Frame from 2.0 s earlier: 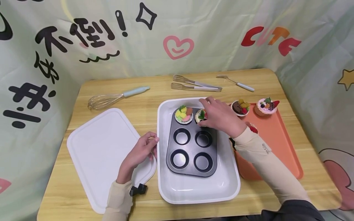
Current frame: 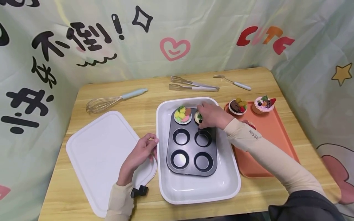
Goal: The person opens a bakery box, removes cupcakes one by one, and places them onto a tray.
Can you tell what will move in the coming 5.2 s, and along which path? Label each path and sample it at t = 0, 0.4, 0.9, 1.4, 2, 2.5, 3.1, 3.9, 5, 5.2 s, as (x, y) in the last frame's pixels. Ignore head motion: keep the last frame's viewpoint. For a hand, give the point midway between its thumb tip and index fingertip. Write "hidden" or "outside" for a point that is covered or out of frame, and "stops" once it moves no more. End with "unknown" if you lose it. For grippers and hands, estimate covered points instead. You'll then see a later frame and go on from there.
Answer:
cream cupcake with strawberries and dark berries: (202, 117) (201, 117) (201, 116) (203, 113) (219, 107) (249, 106) (271, 114) (272, 126) stops
right hand: (203, 119) (202, 118) (202, 118) (204, 113) (219, 107) (247, 108) (271, 114) (272, 126) (273, 123) (272, 120)

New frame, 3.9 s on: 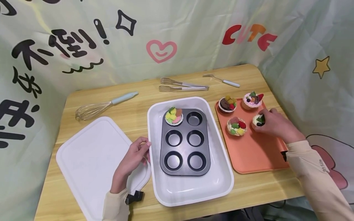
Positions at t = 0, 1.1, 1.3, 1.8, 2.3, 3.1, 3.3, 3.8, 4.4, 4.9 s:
right hand: (261, 121) (262, 118) (260, 115) (236, 101) (201, 98) (173, 111) (171, 113) (173, 118) stops

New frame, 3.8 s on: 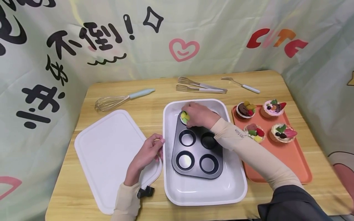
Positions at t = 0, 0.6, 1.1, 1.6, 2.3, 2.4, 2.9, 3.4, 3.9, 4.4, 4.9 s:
cupcake with yellow and green fruit: (188, 117) (187, 117) (187, 116) (188, 113) (203, 110) (206, 110) (232, 111) (247, 125) (263, 143) (264, 155) (260, 157)
right hand: (189, 118) (188, 118) (189, 118) (189, 115) (204, 112) (207, 111) (233, 112) (247, 126) (264, 144) (265, 155) (261, 158)

